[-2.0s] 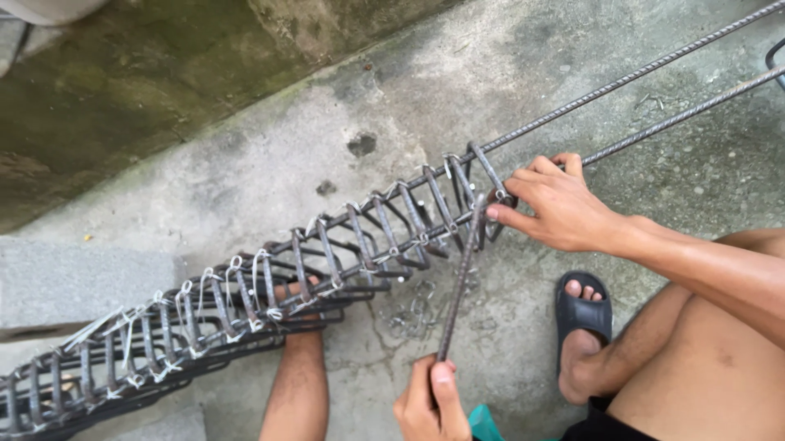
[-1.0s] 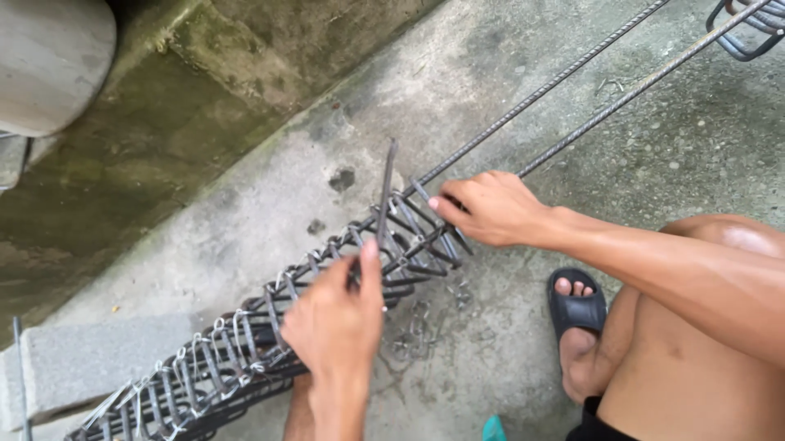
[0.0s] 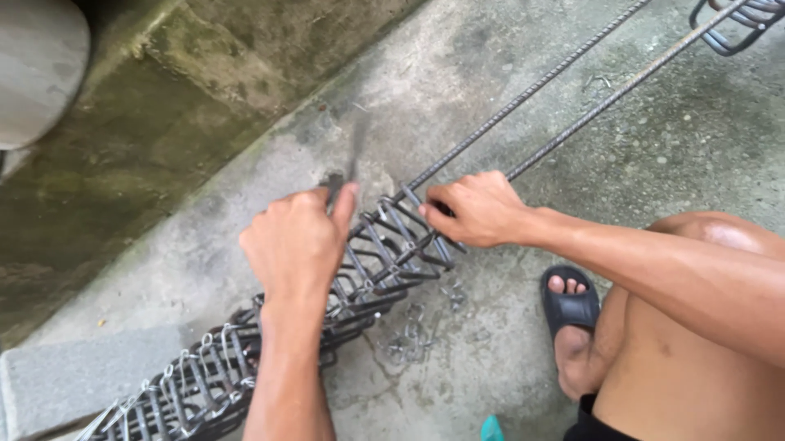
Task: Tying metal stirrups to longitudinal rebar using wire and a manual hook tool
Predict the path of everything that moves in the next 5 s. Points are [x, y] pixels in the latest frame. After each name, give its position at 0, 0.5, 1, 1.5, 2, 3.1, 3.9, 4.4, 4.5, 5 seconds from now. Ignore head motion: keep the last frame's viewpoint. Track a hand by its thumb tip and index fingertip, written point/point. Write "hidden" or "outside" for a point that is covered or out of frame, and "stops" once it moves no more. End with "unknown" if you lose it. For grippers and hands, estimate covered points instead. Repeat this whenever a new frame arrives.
rebar tying hook tool: [352, 165] [392, 164] [409, 205] [379, 185] [364, 155] [408, 194] [373, 113] [365, 213] [361, 238] [355, 382]
left hand: [355, 194]/[330, 215] [391, 232]/[361, 226] [401, 250]/[372, 240] [396, 227]/[380, 227] [358, 182]/[339, 204] [391, 233]/[370, 252] [363, 162]/[345, 185] [353, 267]/[341, 296] [355, 303]/[343, 330] [379, 440]/outside
right hand: [427, 212]/[450, 212] [430, 213]/[455, 215] [427, 210]/[454, 215] [426, 208]/[453, 214] [427, 211]/[443, 208] [433, 216]/[444, 213] [436, 219]/[436, 209] [436, 214]/[448, 211] [438, 211]/[449, 206] [453, 207]/[459, 190]

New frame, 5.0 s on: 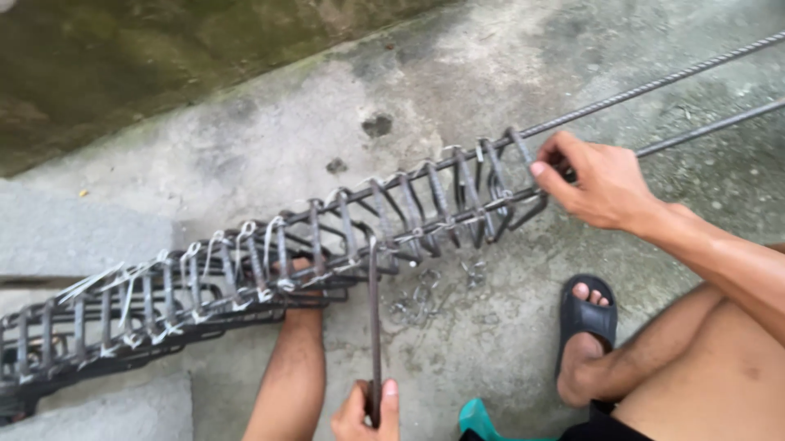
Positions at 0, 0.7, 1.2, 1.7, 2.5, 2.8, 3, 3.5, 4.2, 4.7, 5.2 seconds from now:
rebar tying hook tool: [374, 325] [366, 330] [371, 325] [372, 326] [376, 345] [397, 331] [408, 328] [434, 295] [423, 286] [406, 290] [396, 314]
short folded tie wire: hidden hidden hidden hidden [462, 331] [483, 359] [491, 352] [488, 328] [480, 338] [477, 336] [471, 334]
left hand: [388, 386]/[379, 407] [391, 390]/[389, 404] [397, 385]/[396, 400] [397, 383]/[397, 397] [402, 386]/[404, 395] [432, 390]/[436, 372] [455, 368]/[456, 355] [473, 334]/[474, 326] [461, 333]/[479, 339] [440, 329]/[472, 337] [459, 346]/[461, 337]
right hand: [542, 170]/[550, 156] [500, 336]/[495, 326] [476, 345]/[462, 332] [473, 336]/[470, 331] [464, 338]/[452, 330] [491, 348]/[477, 350] [497, 336]/[482, 340] [493, 305]/[505, 325] [479, 357]/[515, 354] [487, 339]/[522, 343] [485, 315]/[464, 324]

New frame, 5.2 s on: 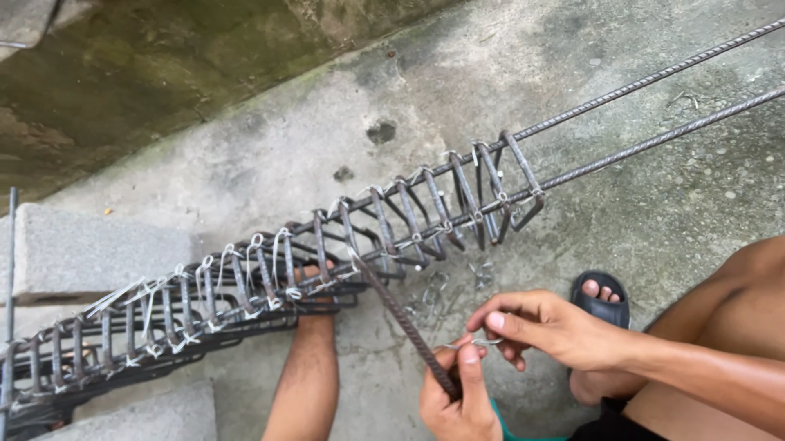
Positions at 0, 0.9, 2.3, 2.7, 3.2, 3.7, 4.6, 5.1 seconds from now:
rebar tying hook tool: [405, 325] [454, 300] [500, 308] [499, 306] [493, 313] [476, 320] [436, 344] [419, 346]
short folded tie wire: [481, 343] [485, 302] [526, 232] [528, 243] [537, 244] [531, 259] [514, 292] [518, 297]
left hand: [470, 355]/[471, 346] [465, 374]/[471, 351] [496, 385]/[497, 366] [497, 376]/[491, 354] [489, 392]/[481, 367] [453, 378]/[453, 399] [408, 373]/[379, 393] [445, 380]/[428, 376]
right hand: [494, 323]/[474, 333] [521, 274]/[488, 256] [537, 252]/[528, 211] [533, 254]/[524, 221] [534, 243]/[521, 238] [526, 257]/[515, 263] [514, 281]/[504, 300] [508, 281]/[490, 287]

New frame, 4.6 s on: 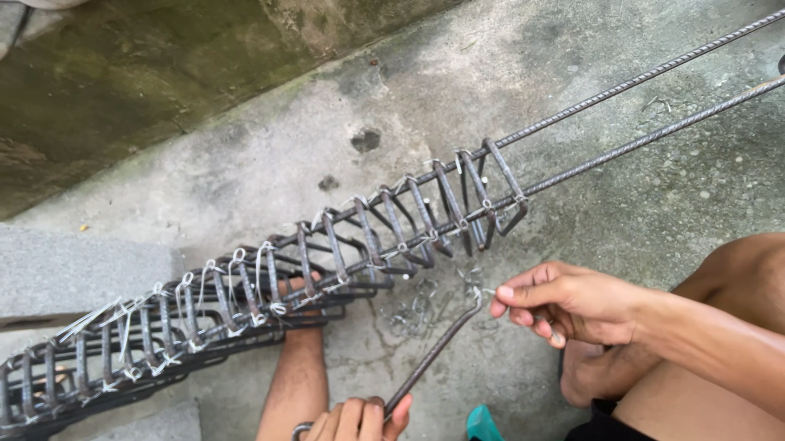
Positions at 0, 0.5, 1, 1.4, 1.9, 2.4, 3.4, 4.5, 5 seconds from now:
rebar tying hook tool: [429, 359] [411, 361] [492, 296] [521, 302] [492, 308] [467, 296] [423, 312] [406, 302] [471, 270]
short folded tie wire: [505, 304] [509, 309] [517, 371] [520, 377] [507, 380] [499, 368] [471, 341] [482, 328] [571, 244]
left hand: [402, 390]/[372, 412] [439, 394]/[421, 391] [541, 390]/[471, 313] [545, 396]/[487, 314] [534, 392]/[477, 323] [524, 376]/[476, 317] [458, 342]/[462, 330] [462, 340]/[459, 337] [475, 321]/[485, 321]
right hand: [505, 293]/[496, 313] [499, 293]/[482, 300] [494, 353]/[485, 354] [494, 355]/[488, 350] [489, 357]/[490, 354] [484, 345]/[477, 348] [484, 354]/[472, 352] [496, 333]/[483, 300] [589, 204]/[581, 178]

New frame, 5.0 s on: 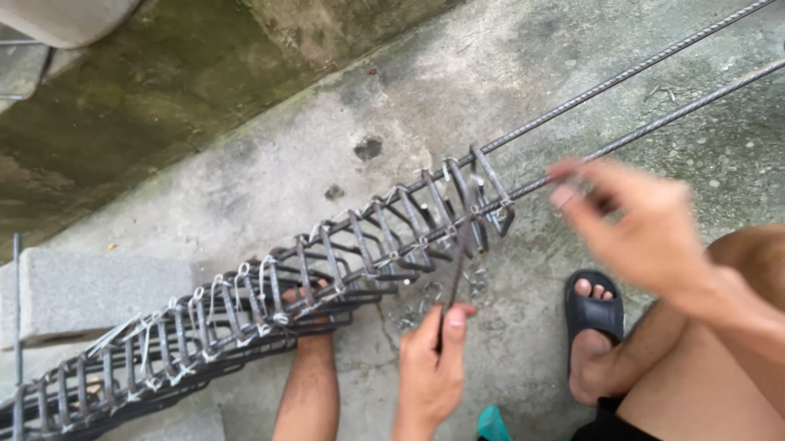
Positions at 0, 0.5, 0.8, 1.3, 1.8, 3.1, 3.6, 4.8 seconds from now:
rebar tying hook tool: [456, 272] [465, 258] [466, 257] [468, 195] [433, 112] [445, 198] [399, 255] [442, 178]
short folded tie wire: [551, 243] [668, 114] [668, 116] [655, 126] [637, 133] [625, 130] hidden [513, 170]
left hand: [461, 323]/[472, 321] [455, 307]/[442, 322] [442, 307]/[444, 306] [433, 239]/[417, 244] [419, 150]/[402, 142] [408, 229]/[403, 225] [394, 334]/[394, 303] [427, 198]/[424, 202]
right hand: [566, 202]/[556, 178] [633, 145]/[634, 112] [637, 142]/[632, 113] [629, 154]/[619, 126] [615, 160]/[604, 134] [622, 147]/[595, 141] [596, 160]/[573, 150] [489, 182]/[499, 177]

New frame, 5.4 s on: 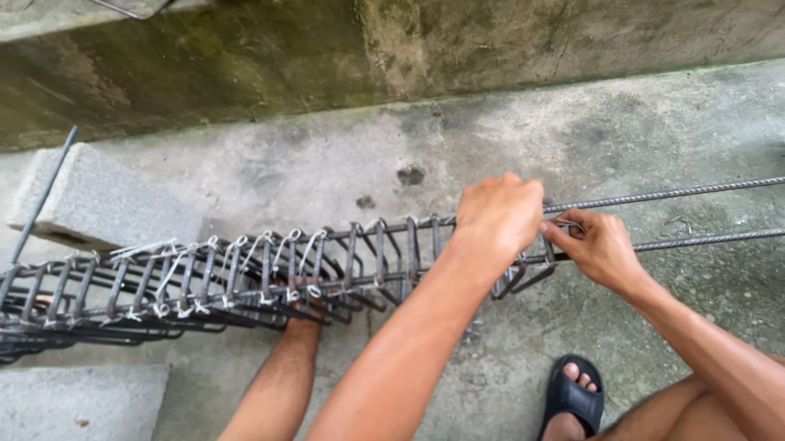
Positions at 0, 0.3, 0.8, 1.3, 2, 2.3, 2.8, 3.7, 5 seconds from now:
rebar tying hook tool: [543, 211] [547, 198] [491, 230] [475, 279] [486, 280] [486, 278] [485, 277] [508, 264] [500, 260]
short folded tie wire: [568, 227] [567, 226] [586, 219] [580, 215] [556, 200] [545, 195] [556, 192] [556, 206] [552, 204]
left hand: [531, 199]/[531, 206] [533, 213]/[527, 217] [478, 277]/[474, 268] [466, 331]/[470, 320] [472, 336]/[477, 323] [472, 335]/[477, 323] [473, 335]/[478, 322] [487, 321]/[490, 303] [474, 303]/[486, 314]
right hand: [546, 232]/[553, 231] [547, 233]/[552, 229] [568, 213]/[569, 222] [586, 202]/[583, 203] [561, 198]/[565, 201] [548, 191]/[554, 192] [558, 185]/[562, 190] [568, 207]/[567, 200] [568, 206]/[560, 200]

